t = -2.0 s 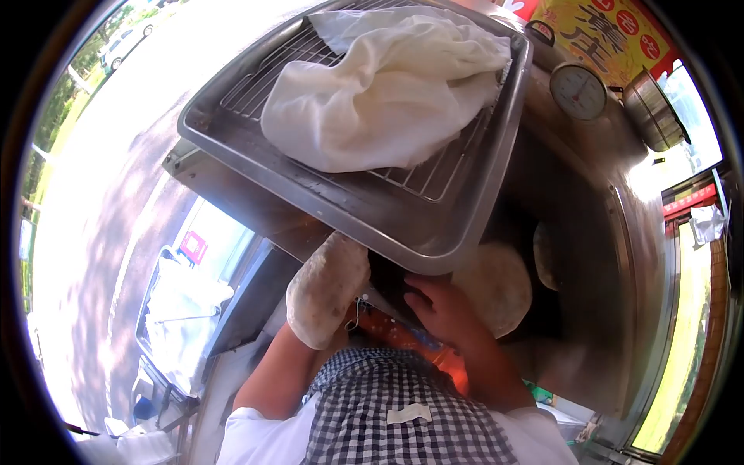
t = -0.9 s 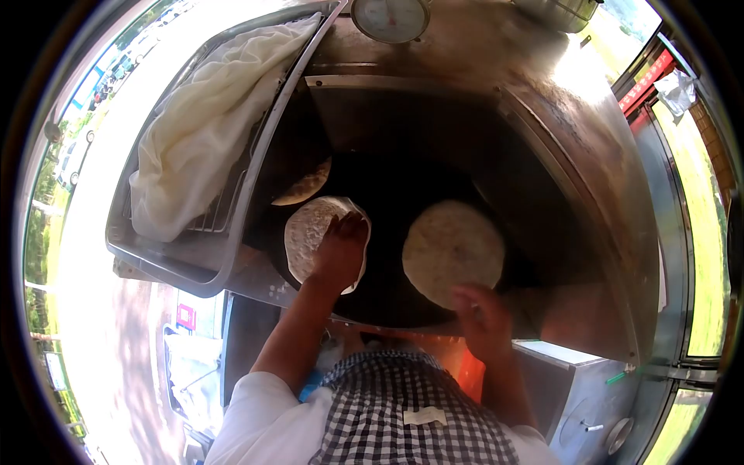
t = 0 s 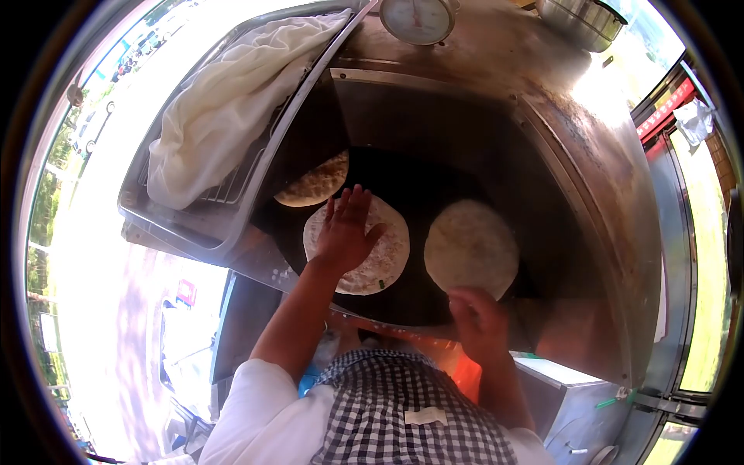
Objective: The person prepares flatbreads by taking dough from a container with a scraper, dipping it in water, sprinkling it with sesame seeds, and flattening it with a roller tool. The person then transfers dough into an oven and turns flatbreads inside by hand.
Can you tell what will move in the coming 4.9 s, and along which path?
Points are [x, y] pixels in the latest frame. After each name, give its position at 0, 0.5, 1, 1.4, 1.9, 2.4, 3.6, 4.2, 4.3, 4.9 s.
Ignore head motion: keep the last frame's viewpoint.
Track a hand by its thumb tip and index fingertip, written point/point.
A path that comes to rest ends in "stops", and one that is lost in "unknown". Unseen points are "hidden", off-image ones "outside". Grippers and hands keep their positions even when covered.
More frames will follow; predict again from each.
pale round flatbread: [357, 243] [368, 250] [370, 256] [377, 258] [387, 262] [398, 263] [434, 267] [440, 265] [442, 265] [460, 262]
left hand: [381, 228]/[362, 192] [349, 253]/[336, 219] [345, 307]/[331, 259] [353, 325]/[345, 277] [390, 341]/[396, 301] [423, 342]/[433, 299] [402, 279]/[398, 233] [408, 335]/[415, 291] [411, 338]/[420, 294] [440, 345]/[459, 308]
right hand: [453, 302]/[454, 291] [441, 312]/[442, 301] [427, 320]/[428, 309] [430, 324]/[432, 314] [435, 328]/[436, 317] [445, 327]/[447, 317] [466, 322]/[468, 314] [456, 320]/[459, 311] [457, 320]/[460, 311] [469, 321]/[478, 303]

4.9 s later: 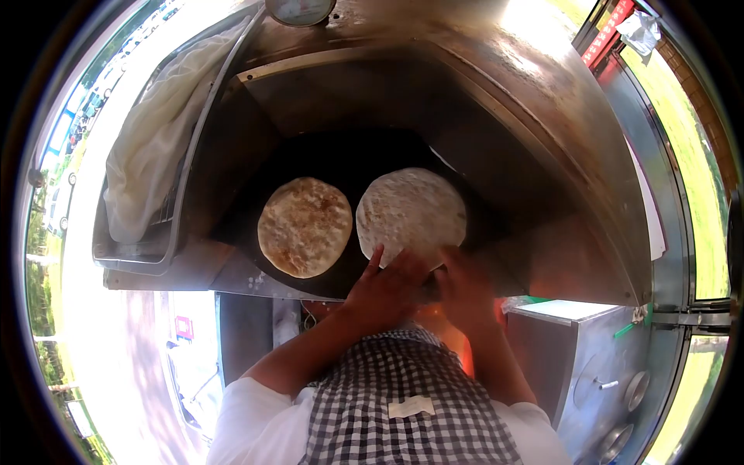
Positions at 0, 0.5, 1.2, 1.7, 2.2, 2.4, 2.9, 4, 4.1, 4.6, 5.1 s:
pale round flatbread: [412, 219] [412, 214] [424, 205] stops
golden-brown round flatbread: [305, 227] [305, 227] [305, 227] [336, 233] [325, 249] [328, 255] [302, 281] [369, 276] [375, 284] [360, 294] [360, 294]
left hand: [417, 308]/[425, 265] [429, 296]/[441, 254] [463, 263]/[472, 221] [386, 265]/[386, 226] [305, 256]/[294, 230] [312, 250]/[300, 224] [320, 245]/[307, 219] [399, 234]/[402, 205] [388, 238]/[391, 208] [331, 266]/[329, 243] [310, 273]/[304, 250]
right hand: [438, 275]/[442, 254] [441, 277]/[451, 249] [464, 276]/[471, 255] [464, 269]/[470, 249] [421, 266]/[421, 245] [392, 275]/[391, 252] [362, 292]/[365, 267] [383, 330]/[386, 308] [393, 327]/[396, 305] [411, 309]/[414, 288] [394, 304]/[402, 273]

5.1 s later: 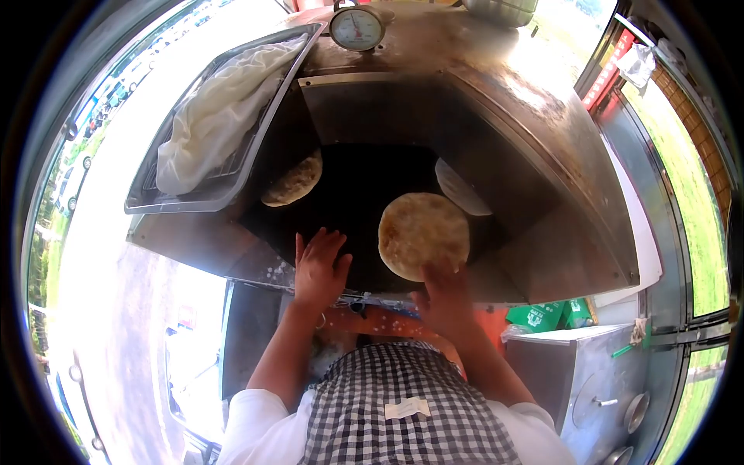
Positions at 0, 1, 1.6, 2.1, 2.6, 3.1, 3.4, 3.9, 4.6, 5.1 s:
lightly browned round flatbread: [295, 181] [295, 181] [291, 191] [333, 223] [371, 241] [385, 240] [398, 238] [403, 235] [423, 227] [441, 221]
left hand: [344, 258]/[342, 237] [318, 227]/[307, 205] [327, 186]/[310, 172] [347, 225]/[342, 203] [386, 252]/[393, 227] [399, 247]/[399, 223] [383, 247]/[381, 221] [408, 248]/[414, 226] [386, 252]/[383, 237] [393, 231]/[391, 222]
right hand: [416, 295]/[425, 267] [425, 284]/[428, 279] [441, 291]/[446, 284] [425, 296]/[428, 286] [438, 301]/[442, 291] [440, 298]/[445, 288] [443, 298]/[448, 288] [441, 295]/[446, 285] [435, 282]/[444, 262] [442, 284]/[452, 268]

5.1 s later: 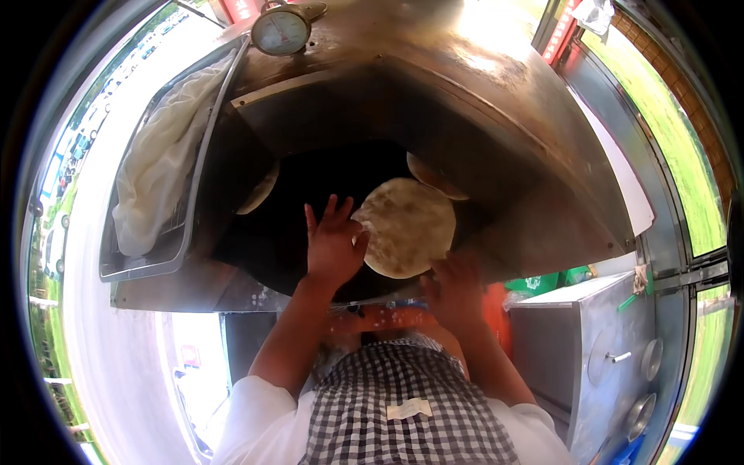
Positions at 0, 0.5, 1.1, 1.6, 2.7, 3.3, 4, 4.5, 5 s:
lightly browned round flatbread: [405, 228] [409, 220] [428, 188] stops
lightly browned round flatbread: [260, 191] [260, 191] [260, 191] [246, 209] [306, 243] [366, 243] [378, 240] [392, 240] [397, 239]
left hand: [363, 237]/[360, 228] [387, 271]/[388, 258] [310, 262]/[302, 249] [291, 221]/[272, 203] [333, 241]/[320, 215] [377, 250]/[381, 228] [392, 268]/[396, 247] [382, 265]/[382, 242] [375, 276]/[377, 266]
right hand: [425, 282]/[432, 263] [425, 293]/[428, 284] [421, 289]/[422, 283] [415, 298]/[418, 292] [416, 298]/[417, 291] [438, 299]/[440, 292] [429, 280]/[434, 260] [437, 273]/[442, 254] [446, 284]/[449, 271]

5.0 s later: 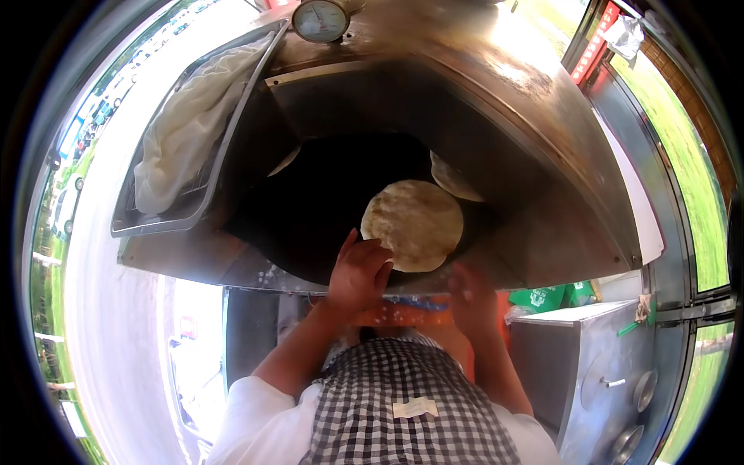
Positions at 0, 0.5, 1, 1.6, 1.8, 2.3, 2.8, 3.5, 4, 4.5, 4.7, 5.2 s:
lightly browned round flatbread: [412, 226] [453, 184] stops
brown-speckled round flatbread: [285, 162] [285, 162] [285, 162] [285, 162] [285, 162] [285, 162] [285, 162] [285, 162] [276, 193] [344, 209] [355, 214] [417, 227]
left hand: [385, 264]/[388, 255] [329, 268]/[326, 262] [284, 278]/[277, 265] [281, 296]/[274, 282] [277, 300]/[269, 286] [296, 305]/[289, 290] [319, 308]/[311, 295] [311, 234]/[300, 216] [322, 180]/[300, 169] [379, 250]/[381, 232] [370, 226]/[370, 205] [425, 246]/[442, 227]
right hand: [453, 282]/[458, 269] [447, 285]/[450, 275] [426, 300]/[431, 286] [353, 392]/[338, 393] outside outside outside [439, 335]/[435, 325] [452, 321]/[450, 313] [466, 323]/[467, 312] [470, 324]/[472, 312] [496, 328]/[498, 318]

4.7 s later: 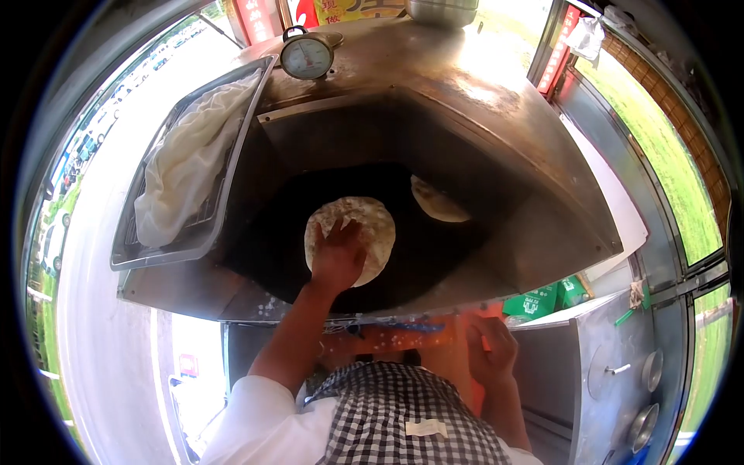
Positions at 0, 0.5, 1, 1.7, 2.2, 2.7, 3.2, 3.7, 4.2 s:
brown-speckled round flatbread: [350, 241] [408, 248] [416, 246] [427, 240] [430, 236] [428, 226] stops
left hand: [364, 252]/[362, 231] [417, 265]/[431, 246] [397, 269]/[402, 240] [416, 282]/[415, 259] [427, 298]/[422, 274] [379, 304]/[373, 286] [300, 321]/[295, 317] [272, 325]/[265, 317] [280, 317]/[274, 302]
right hand: [470, 328]/[471, 317] [495, 330]/[495, 320] [500, 330]/[499, 320] [497, 327]/[498, 316] [490, 325]/[489, 314] [482, 324]/[481, 314] [433, 332]/[430, 321] [415, 348]/[411, 336] [422, 373]/[423, 362]

